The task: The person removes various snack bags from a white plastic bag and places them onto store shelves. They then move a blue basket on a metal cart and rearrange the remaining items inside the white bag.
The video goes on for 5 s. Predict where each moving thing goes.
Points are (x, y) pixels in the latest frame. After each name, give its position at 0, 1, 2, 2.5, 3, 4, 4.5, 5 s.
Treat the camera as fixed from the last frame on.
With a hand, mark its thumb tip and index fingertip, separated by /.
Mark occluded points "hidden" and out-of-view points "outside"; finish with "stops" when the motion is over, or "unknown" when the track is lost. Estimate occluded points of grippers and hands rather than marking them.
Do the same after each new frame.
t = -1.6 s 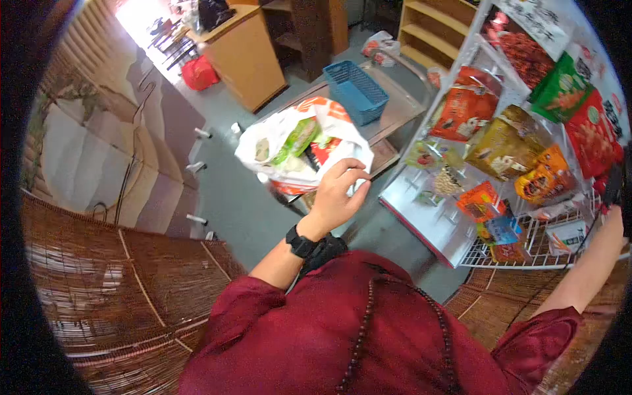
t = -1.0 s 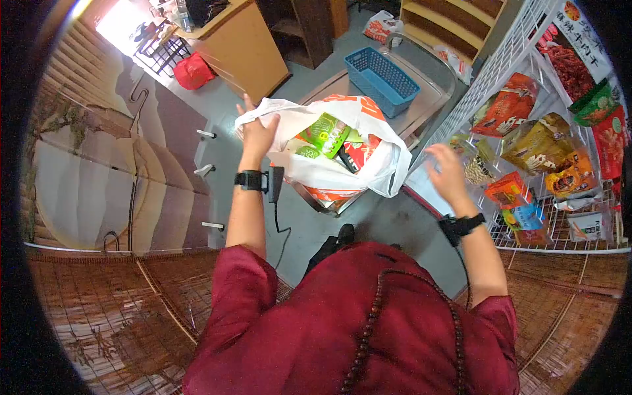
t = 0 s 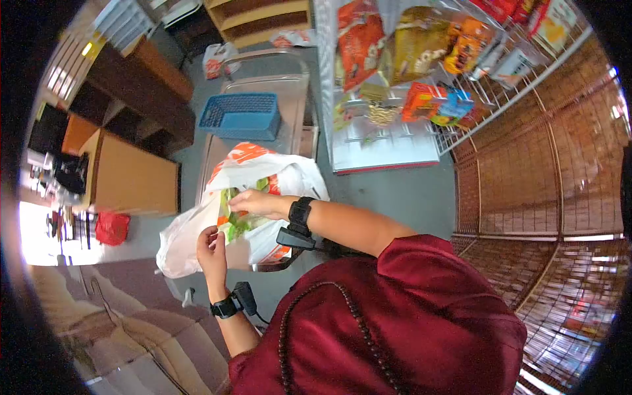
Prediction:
small green snack bag: (237, 214) (388, 166) (382, 156) (374, 146) (368, 140) (372, 145) (374, 146) (372, 140)
left hand: (221, 234)/(216, 228) (392, 172)/(376, 127) (366, 219)/(361, 217) (367, 212)/(363, 211) (349, 189)/(347, 187) (342, 195)/(339, 194) stops
right hand: (231, 210)/(228, 207) (472, 135)/(429, 150) (388, 150)/(389, 148) (382, 144)/(382, 142) (379, 141)/(378, 138) (382, 133)/(379, 128) stops

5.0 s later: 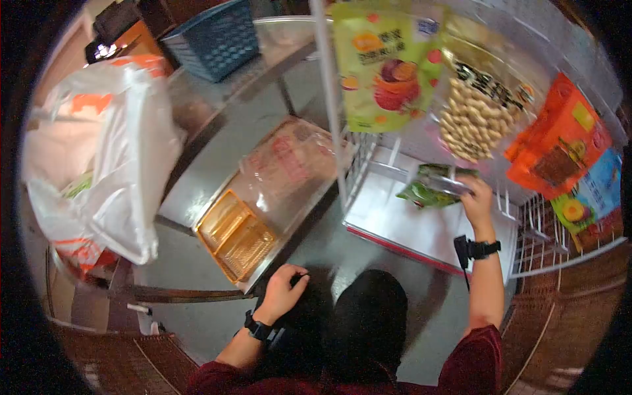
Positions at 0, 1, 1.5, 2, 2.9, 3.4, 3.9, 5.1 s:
white plastic bag with orange print: (99, 168) (99, 168) (99, 168) (99, 168) (99, 168) (111, 169) (104, 177) (103, 152)
small green snack bag: (431, 190) (427, 200) (430, 200) (423, 201) (438, 190) stops
white chicken wing snack pouch: (79, 185) (79, 185) (79, 185) (79, 185) (79, 185) (79, 185) (79, 185) (130, 192)
right hand: (462, 192)/(457, 180) (454, 179)/(453, 174) (449, 188)/(449, 183) (448, 184)/(448, 178) (480, 204)/(479, 188) (160, 197)/(135, 173) (117, 215)/(125, 199) (207, 226)/(198, 201)

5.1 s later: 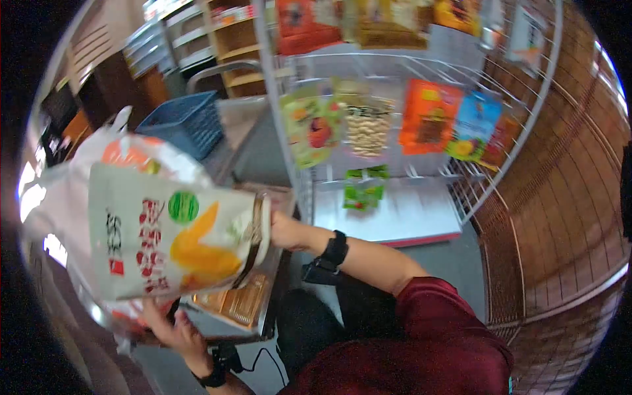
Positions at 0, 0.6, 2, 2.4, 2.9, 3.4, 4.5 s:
white chicken wing snack pouch: (178, 235) (294, 220) hidden hidden hidden hidden hidden
left hand: (176, 311)/(152, 291) (265, 253)/(260, 253) outside/(144, 1) outside outside outside (51, 231)/(57, 238)
right hand: (248, 234)/(236, 223) (363, 214)/(328, 202) unknown

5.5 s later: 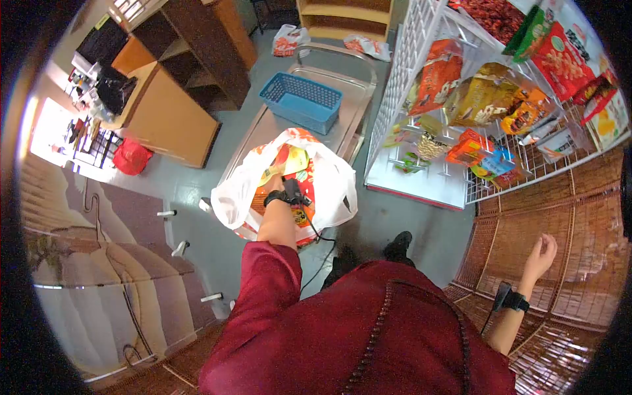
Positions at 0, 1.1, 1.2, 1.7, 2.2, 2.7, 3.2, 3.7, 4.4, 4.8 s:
light green passion fruit snack pouch: (286, 162) (373, 184) (381, 187) (408, 201) (407, 157) (407, 144) (407, 144) (408, 141) (409, 136) (406, 136)
left hand: (277, 172)/(276, 174) (359, 220)/(370, 205) (366, 219)/(376, 205) (376, 217)/(376, 211) (349, 229)/(349, 228) (349, 228)/(350, 228) (354, 227)/(353, 227) (353, 227)/(352, 227) (349, 232)/(348, 231) (341, 229)/(340, 228)
right hand: (542, 239)/(545, 236) (401, 223)/(399, 198) (406, 219)/(405, 197) (427, 187)/(425, 184) (419, 150)/(419, 150) (417, 137)/(416, 136) (418, 138)/(418, 137) (418, 134)/(418, 134) (420, 134)/(419, 133) (419, 132)/(425, 130)

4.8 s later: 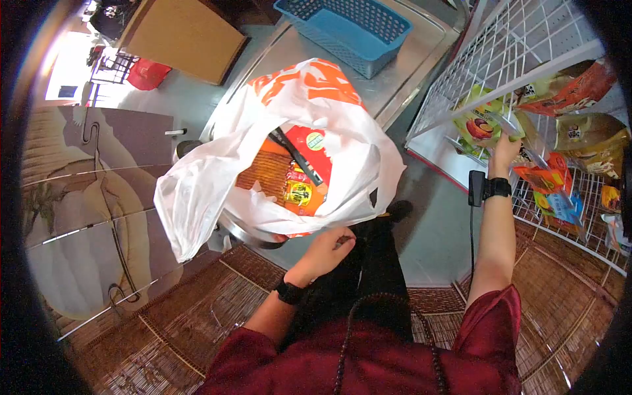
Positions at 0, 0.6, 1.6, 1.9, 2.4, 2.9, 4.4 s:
red and white konjac snack bag: (310, 148) (315, 145) (302, 344) (524, 347) hidden hidden hidden
left hand: (353, 242)/(352, 238) (314, 142)/(305, 139) (266, 363)/(269, 320) outside/(452, 373) (565, 322)/(558, 321) (594, 284)/(588, 284) (305, 180)/(306, 181)
right hand: (503, 126)/(510, 125) (445, 227)/(457, 216) (380, 351)/(381, 289) (504, 360)/(533, 311) unknown

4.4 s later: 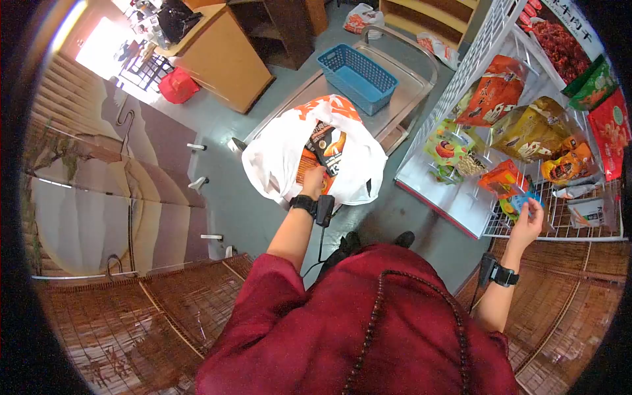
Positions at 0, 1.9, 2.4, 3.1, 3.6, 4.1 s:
black and orange chicken breast pouch: (327, 144) (421, 194) (478, 199) (376, 212) (458, 228) (489, 258)
black pepper chicken breast pouch: hidden (398, 126) (440, 121) (357, 150) (457, 169) (455, 219)
left hand: (326, 172)/(326, 174) (384, 196)/(396, 186) (422, 218)/(430, 191) (352, 228)/(356, 195) (425, 235)/(426, 213) (448, 236)/(443, 229)
right hand: (527, 203)/(530, 199) (462, 199)/(439, 194) (472, 233)/(485, 207) (395, 252)/(406, 223) (475, 260)/(476, 236) (493, 265)/(490, 265)

